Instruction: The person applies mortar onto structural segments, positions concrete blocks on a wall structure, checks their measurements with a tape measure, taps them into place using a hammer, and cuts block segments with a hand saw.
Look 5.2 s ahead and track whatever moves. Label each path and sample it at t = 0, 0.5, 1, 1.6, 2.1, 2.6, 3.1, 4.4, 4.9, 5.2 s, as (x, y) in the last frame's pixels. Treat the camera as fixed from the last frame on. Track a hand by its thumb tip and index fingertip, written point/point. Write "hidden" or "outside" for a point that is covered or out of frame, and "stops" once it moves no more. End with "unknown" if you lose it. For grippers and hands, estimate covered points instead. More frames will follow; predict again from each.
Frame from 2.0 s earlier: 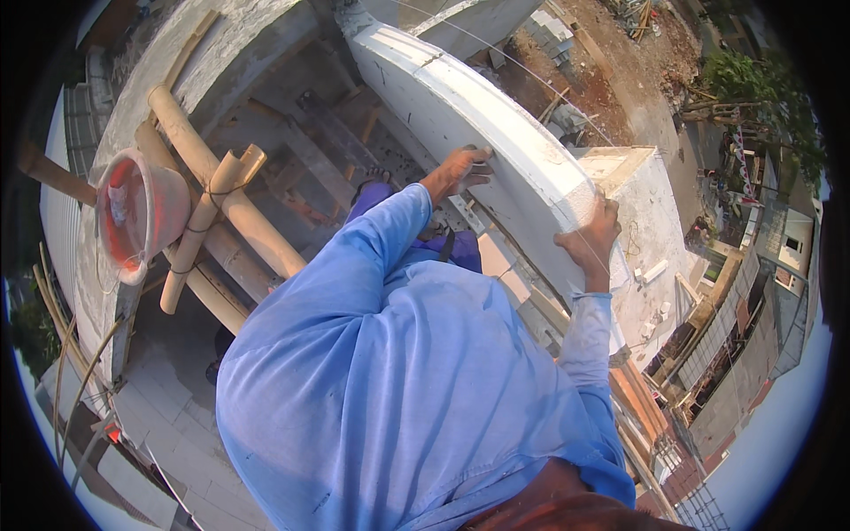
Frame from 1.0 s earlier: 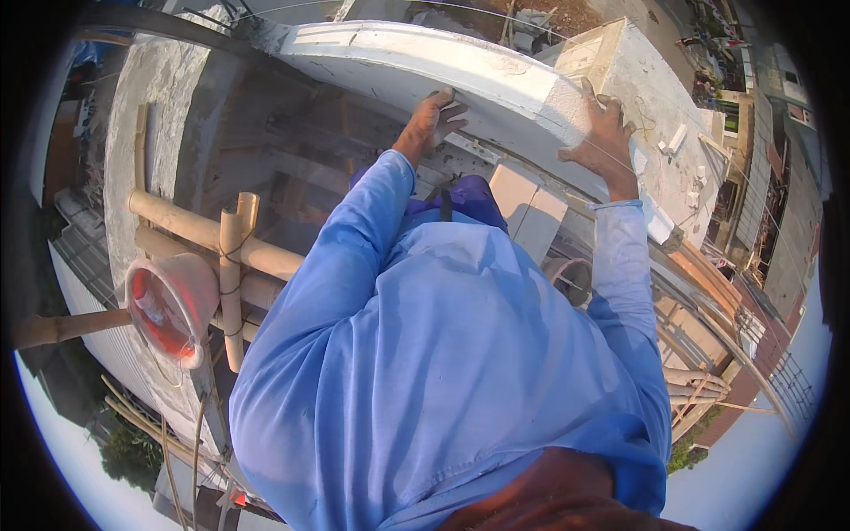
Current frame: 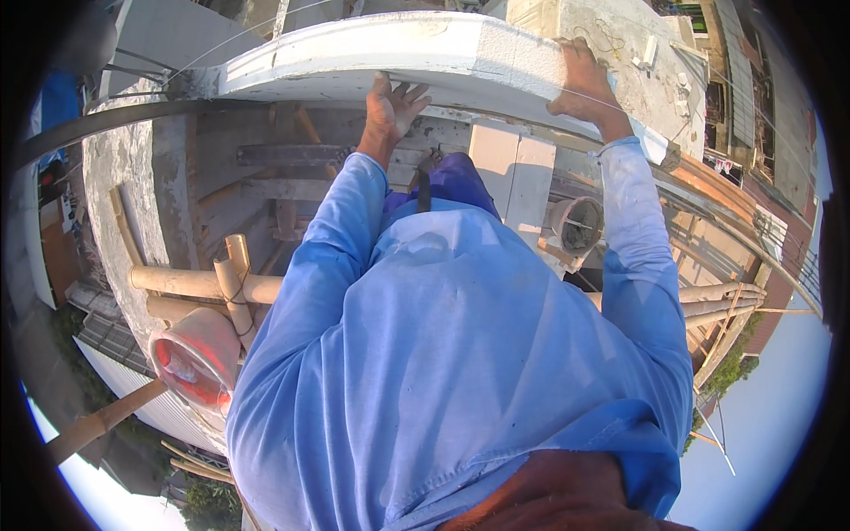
left hand: (378, 69)/(394, 73) (378, 69)/(395, 73) (378, 74)/(393, 77) (284, 64)/(269, 56) (292, 63)/(275, 54) (288, 65)/(273, 57) (286, 64)/(273, 56) (297, 63)/(280, 54) (274, 59)/(267, 61) (282, 64)/(262, 70)
right hand: (557, 104)/(560, 40) (557, 99)/(560, 38) (554, 104)/(557, 39) (552, 106)/(555, 41) (550, 101)/(557, 44) (548, 100)/(563, 44) (571, 89)/(583, 66) (591, 97)/(599, 81) (588, 87)/(592, 73) (592, 94)/(594, 78)

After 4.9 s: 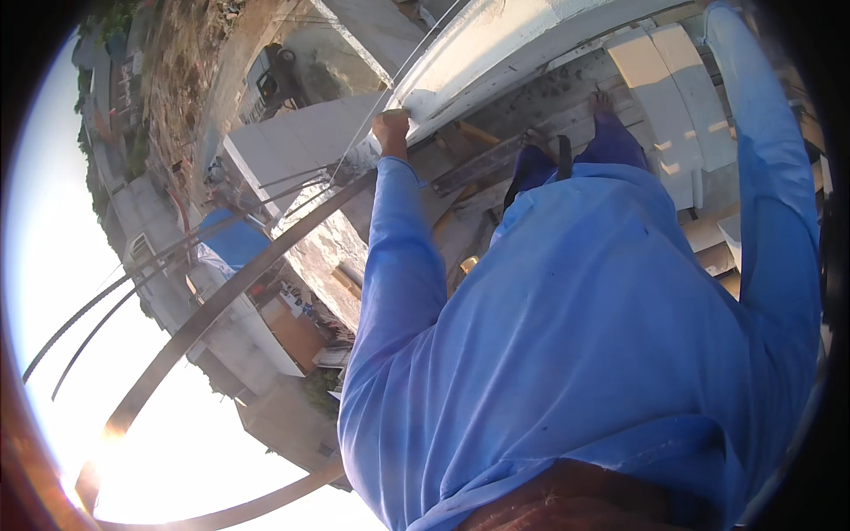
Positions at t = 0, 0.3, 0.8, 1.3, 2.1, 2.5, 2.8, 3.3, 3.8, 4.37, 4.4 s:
left hand: (407, 108)/(403, 112) (417, 108)/(404, 121) (409, 79)/(395, 85) (434, 15)/(425, 17) (433, 17)/(434, 22) (421, 19)/(409, 20) (453, 33)/(433, 31) (438, 115)/(426, 122) (496, 123)/(488, 119) (650, 86)/(651, 75) (653, 85)/(655, 73)
right hand: outside outside outside outside outside outside outside (723, 142)/(732, 139) (772, 253)/(778, 259) (692, 229)/(701, 246) (691, 227)/(700, 243)

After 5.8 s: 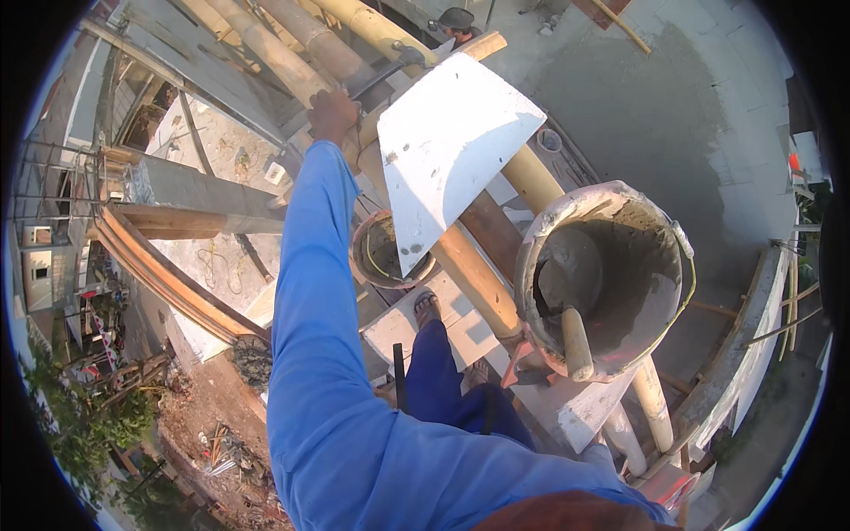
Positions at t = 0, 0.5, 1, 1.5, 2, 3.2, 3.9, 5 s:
metal claw hammer: (377, 78) (292, 191) (444, 501) outside outside outside stops
left hand: (360, 105)/(341, 102) (317, 256)/(304, 262) (460, 507)/(445, 500) outside outside outside outside outside
right hand: (560, 428)/(569, 412) (573, 374)/(579, 359) (516, 340)/(509, 322) (472, 408)/(464, 397) (445, 431)/(439, 421) outside outside outside

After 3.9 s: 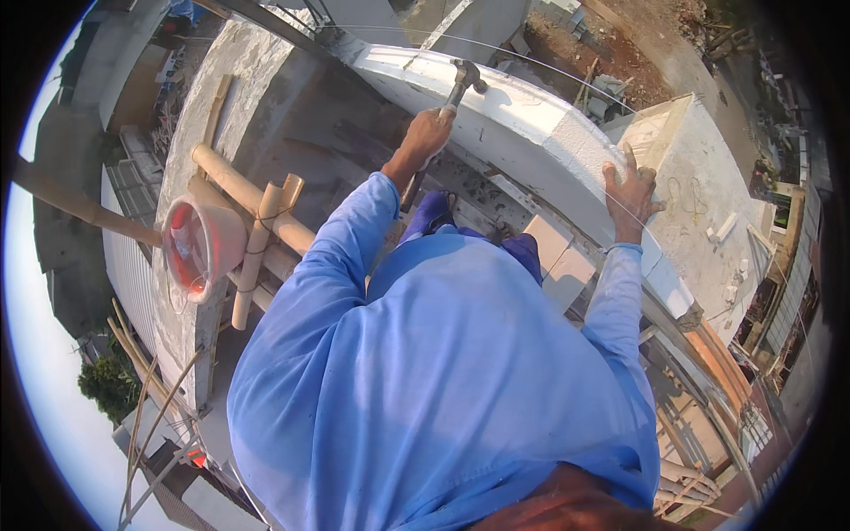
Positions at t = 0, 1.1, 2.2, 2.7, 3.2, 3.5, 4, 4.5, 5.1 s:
metal claw hammer: (452, 102) (430, 80) (420, 80) (547, 136) (553, 141) (548, 144) (569, 160) (586, 166) (573, 166)
left hand: (449, 108)/(447, 130) (431, 85)/(438, 105) (421, 88)/(421, 106) (537, 153)/(510, 148) (547, 152)/(519, 152) (547, 157)/(518, 153) (561, 172)/(536, 165) (574, 178)/(552, 171) (566, 179)/(549, 174)
right hand: (608, 168)/(627, 146) (595, 192)/(611, 139) (596, 206)/(606, 140) (615, 209)/(644, 177) (621, 213)/(649, 179) (622, 213)/(650, 181) (614, 211)/(643, 173) stops

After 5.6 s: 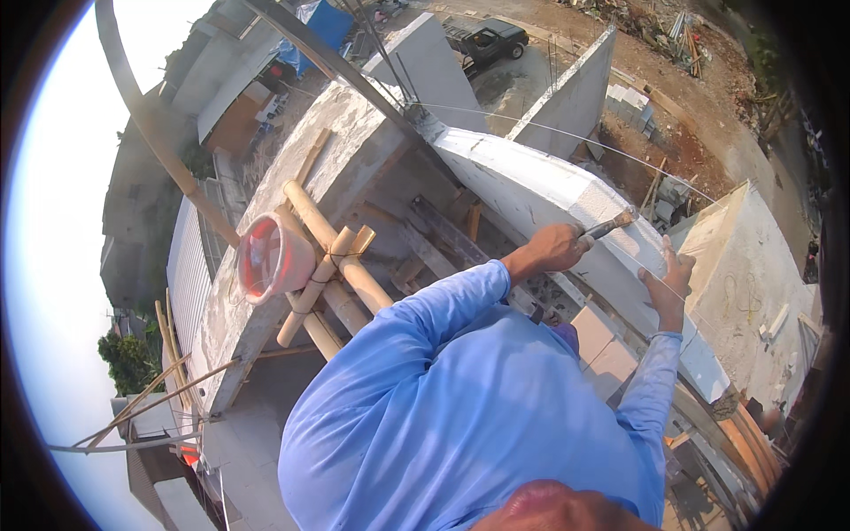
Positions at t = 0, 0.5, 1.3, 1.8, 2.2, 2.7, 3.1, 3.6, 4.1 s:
metal claw hammer: (596, 232) (601, 224) (592, 210) (602, 215) (610, 211) (557, 191) (351, 155) (331, 161) (330, 150)
left hand: (590, 241)/(580, 238) (596, 232)/(583, 233) (600, 224)/(590, 230) (606, 229)/(596, 234) (609, 222)/(600, 228) (565, 200)/(559, 210) (358, 164)/(359, 168) (334, 177)/(334, 180) (408, 201)/(411, 200)
right hand: (641, 275)/(669, 237) (647, 276)/(671, 236) (664, 295)/(687, 272) (663, 294)/(687, 264) (660, 290)/(684, 257) (670, 286)/(699, 263) (653, 327)/(672, 332) (553, 335)/(576, 331) (513, 340)/(529, 341)

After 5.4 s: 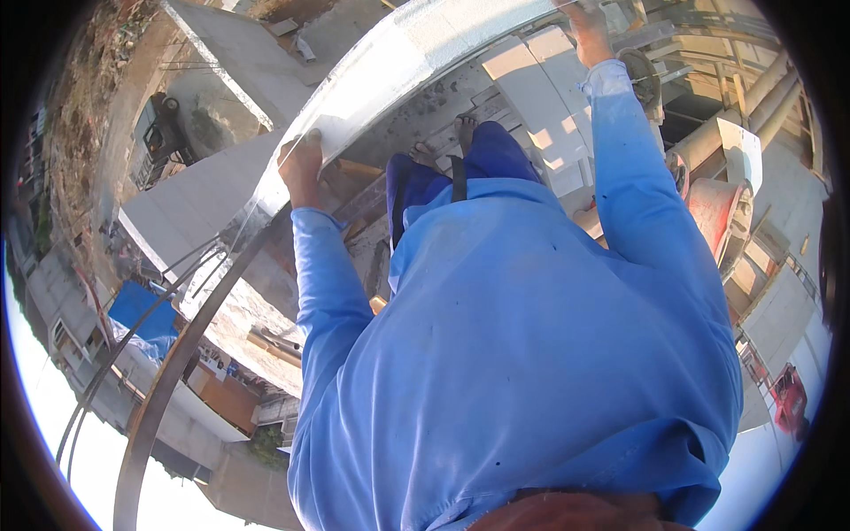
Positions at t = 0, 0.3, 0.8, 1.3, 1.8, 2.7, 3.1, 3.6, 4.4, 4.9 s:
left hand: (316, 129)/(302, 140) (308, 131)/(300, 145) (330, 184)/(329, 180) (392, 144)/(395, 123) (457, 112)/(452, 99) (434, 125)/(427, 113) (457, 114)/(449, 100) (456, 120)/(447, 104) (465, 106)/(457, 88) (480, 90)/(472, 77)
right hand: (566, 4)/outside (550, 7)/outside (660, 239)/(656, 238) (677, 233)/(691, 238) (654, 213)/(665, 206) (651, 217)/(644, 205) (660, 212)/(654, 201) (655, 208)/(649, 201) (648, 204)/(644, 201) (656, 206)/(653, 206)

